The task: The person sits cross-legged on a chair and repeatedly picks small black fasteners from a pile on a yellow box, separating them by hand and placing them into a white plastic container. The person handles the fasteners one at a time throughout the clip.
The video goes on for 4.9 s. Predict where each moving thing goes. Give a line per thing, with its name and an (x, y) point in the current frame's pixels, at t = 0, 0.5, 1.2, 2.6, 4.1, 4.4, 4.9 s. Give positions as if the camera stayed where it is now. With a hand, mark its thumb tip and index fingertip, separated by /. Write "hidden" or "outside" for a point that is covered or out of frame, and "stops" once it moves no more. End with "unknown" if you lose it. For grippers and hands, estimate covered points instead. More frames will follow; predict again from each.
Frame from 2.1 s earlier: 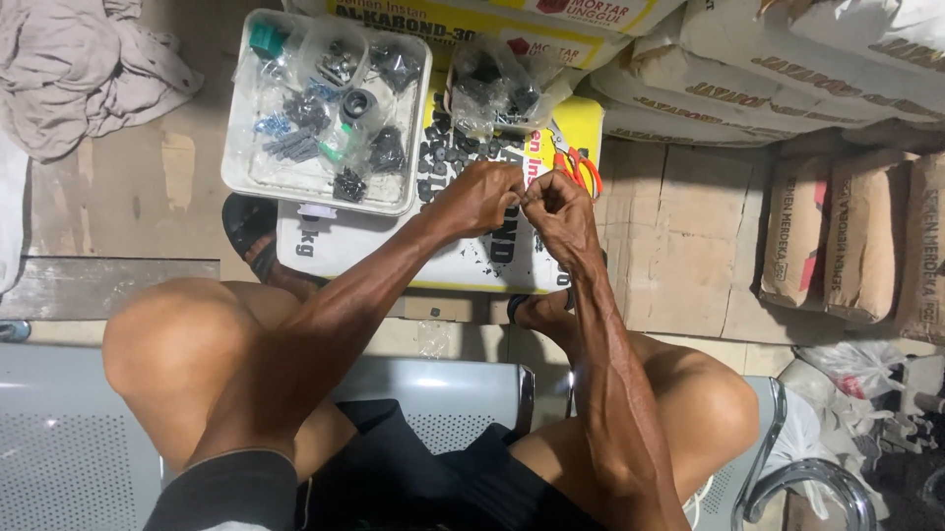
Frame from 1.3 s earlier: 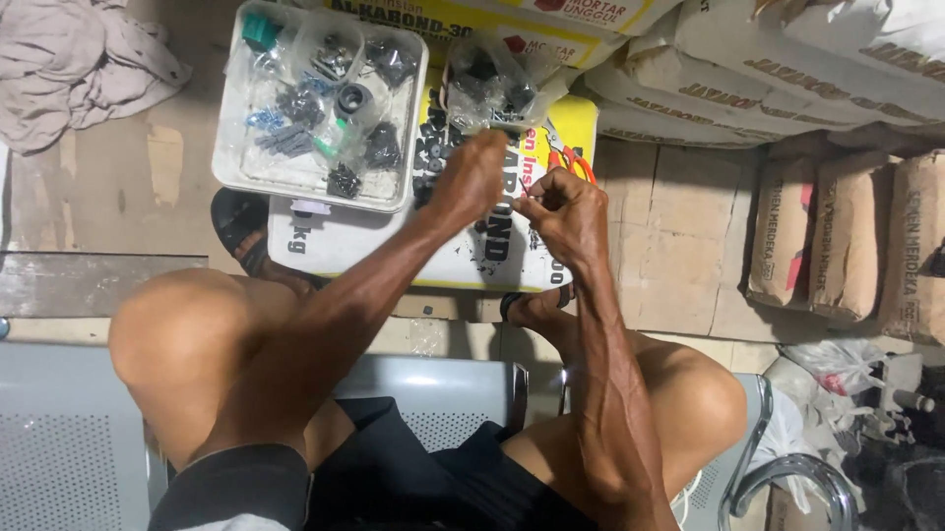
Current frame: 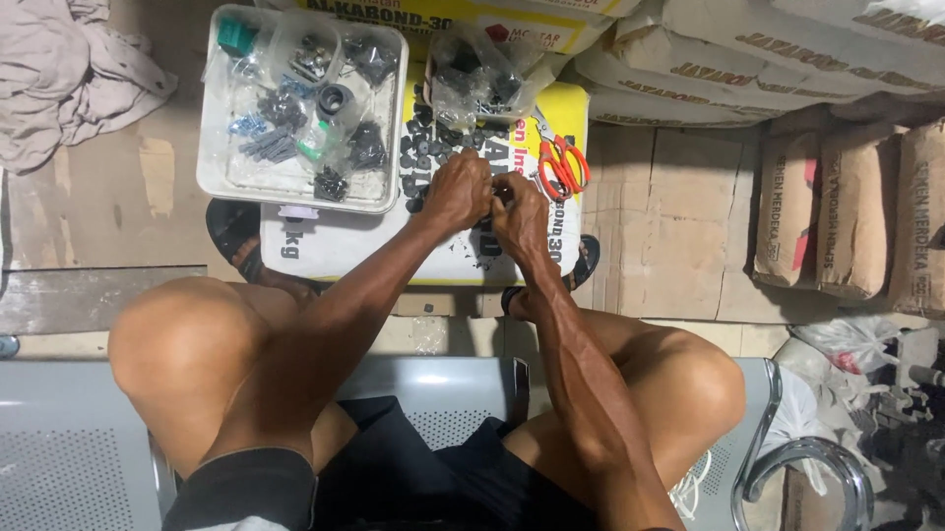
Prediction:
small black fastener: (495, 192) (500, 167) (499, 190) hidden hidden hidden hidden
small black fastener: hidden hidden hidden hidden (524, 181) (554, 173) (503, 180)
left hand: (484, 186)/(479, 192) (480, 166)/(482, 169) (484, 184)/(482, 191) (451, 168)/(453, 173) (514, 182)/(529, 150) (513, 186)/(512, 187) (489, 178)/(496, 188)
right hand: (494, 201)/(490, 188) (512, 180)/(513, 157) (514, 197)/(507, 183) (512, 214)/(519, 209) (536, 178)/(535, 170) (559, 179)/(556, 167) (521, 183)/(513, 177)

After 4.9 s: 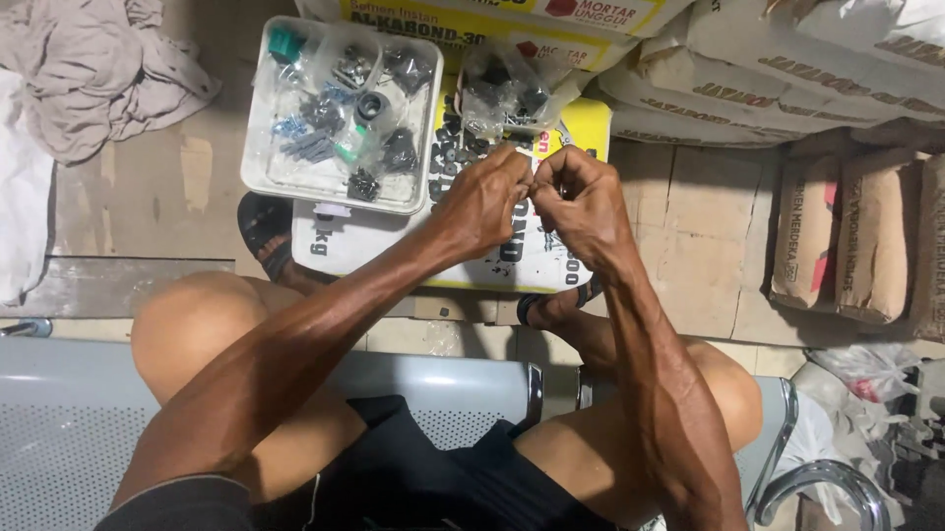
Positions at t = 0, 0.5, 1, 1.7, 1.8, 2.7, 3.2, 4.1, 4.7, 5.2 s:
left hand: (516, 184)/(522, 194) (518, 176)/(519, 180) (496, 188)/(500, 183) (490, 168)/(497, 166) (490, 171)/(497, 169) (524, 168)/(521, 165) (507, 178)/(507, 177) (471, 208)/(473, 210) (474, 201)/(471, 204) (505, 197)/(503, 194)
right hand: (547, 188)/(540, 182) (523, 194)/(532, 183) (549, 214)/(552, 208) (497, 210)/(492, 209) (498, 210)/(493, 207) (530, 179)/(529, 179) (525, 178)/(521, 159) (540, 225)/(535, 217) (531, 197)/(531, 194) (510, 207)/(512, 193)

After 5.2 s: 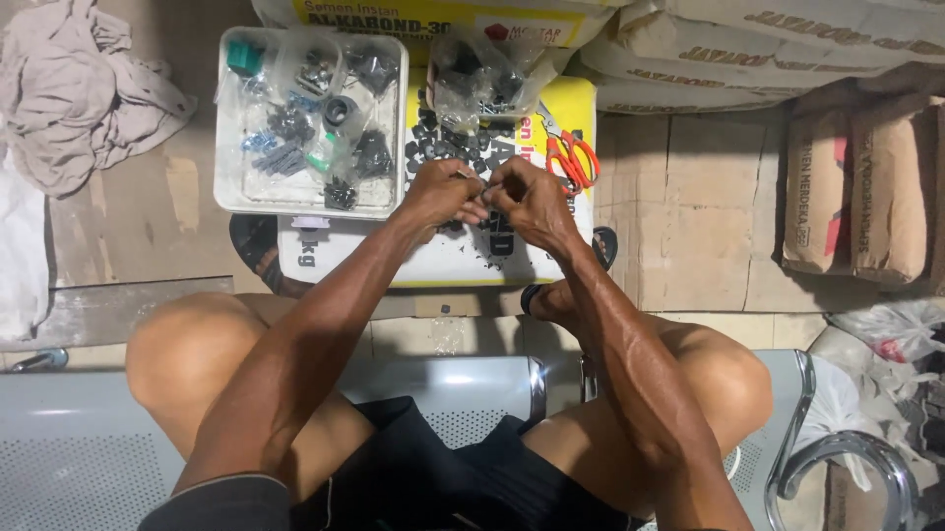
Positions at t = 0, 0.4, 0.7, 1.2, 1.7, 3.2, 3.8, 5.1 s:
small black fastener: (484, 189) (485, 159) (499, 134) (508, 157) (511, 140) hidden hidden hidden
left hand: (481, 188)/(480, 184) (476, 162)/(483, 164) (484, 136)/(493, 141) (503, 154)/(506, 168) (505, 142)/(505, 140) (471, 214)/(464, 214) (489, 167)/(491, 160) (489, 164)/(492, 167)
right hand: (488, 197)/(489, 183) (496, 161)/(497, 155) (511, 141)/(510, 125) (512, 163)/(512, 156) (503, 151)/(508, 145) (511, 193)/(511, 186) (506, 177)/(513, 162) (504, 189)/(505, 181)

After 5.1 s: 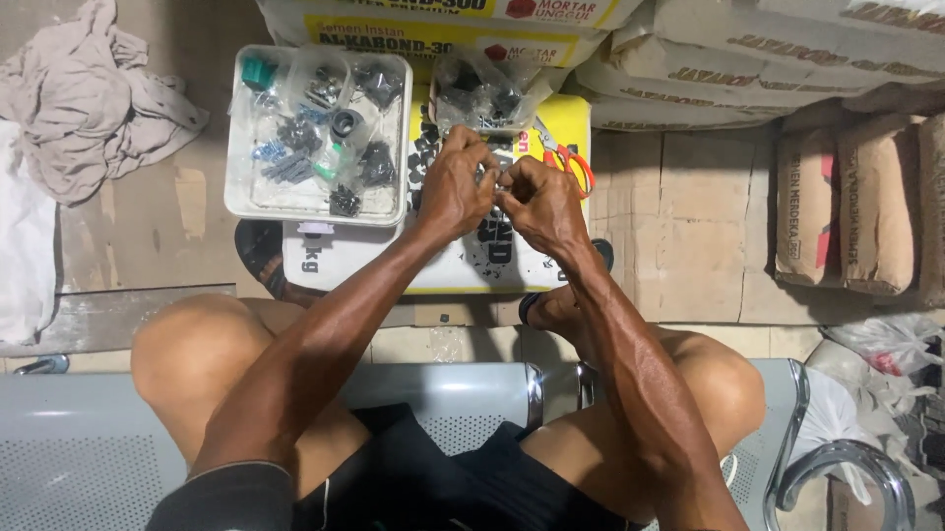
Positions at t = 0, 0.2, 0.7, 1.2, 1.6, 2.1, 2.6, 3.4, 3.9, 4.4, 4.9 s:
small black fastener: hidden hidden hidden (491, 199) (495, 174) (498, 183) hidden hidden hidden hidden hidden
small black fastener: hidden hidden hidden hidden hidden hidden hidden hidden hidden (485, 205) (505, 198)
left hand: (488, 174)/(491, 176) (461, 180)/(465, 184) (447, 218)/(449, 220) (482, 190)/(482, 194) (487, 172)/(487, 176) (495, 175)/(493, 180) (487, 151)/(489, 154) (455, 199)/(457, 195) (457, 212)/(459, 212) (475, 192)/(477, 199) (494, 192)/(498, 199)
right hand: (502, 197)/(503, 189) (510, 221)/(510, 214) (525, 214)/(522, 211) (503, 198)/(502, 187) (500, 183)/(503, 175) (501, 194)/(504, 191) (529, 186)/(536, 180) (524, 216)/(518, 210) (507, 211)/(504, 206) (489, 213)/(490, 199) (507, 209)/(511, 209)

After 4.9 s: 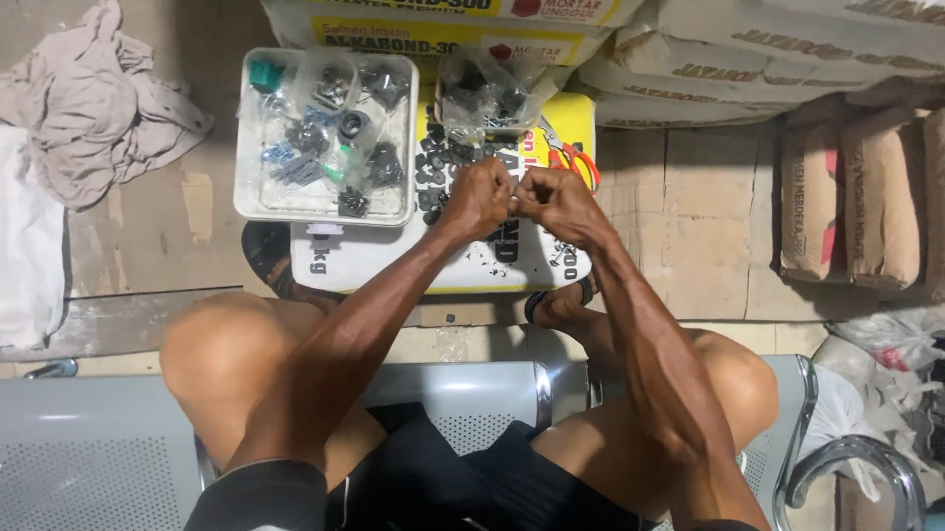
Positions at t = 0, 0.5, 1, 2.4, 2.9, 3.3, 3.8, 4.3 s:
left hand: (503, 188)/(506, 194) (468, 206)/(468, 195) (454, 208)/(457, 200) (518, 151)/(508, 149) (513, 164)/(516, 168) (478, 169)/(482, 176) (478, 209)/(479, 213) (504, 201)/(512, 198)
right hand: (515, 205)/(520, 204) (530, 219)/(529, 217) (532, 218)/(523, 210) (531, 163)/(533, 155) (524, 176)/(530, 173) (552, 218)/(555, 205) (553, 215)/(548, 206) (567, 238)/(563, 238)

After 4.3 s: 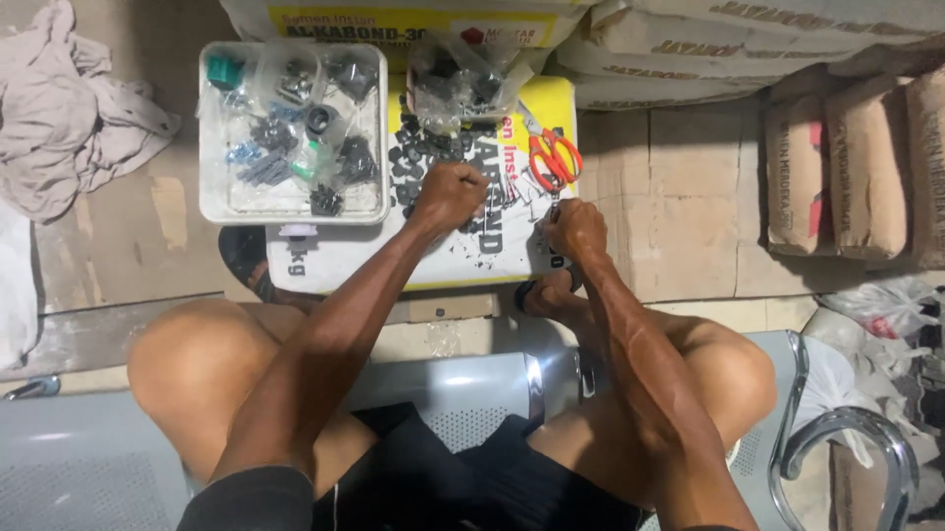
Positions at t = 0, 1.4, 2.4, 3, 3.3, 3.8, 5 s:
small black fastener: hidden hidden hidden hidden hidden (475, 225) (485, 165)
left hand: (482, 192)/(490, 188) (475, 142)/(474, 132) (478, 141)/(490, 138) (446, 177)/(438, 174) (459, 216)/(462, 219) (463, 227)/(464, 228) (471, 163)/(477, 157)
right hand: (549, 225)/(546, 225) (497, 185)/(495, 149) (487, 146)/(492, 126) (455, 195)/(458, 188) (500, 224)/(494, 213) (491, 240)/(483, 234) (487, 177)/(491, 180)

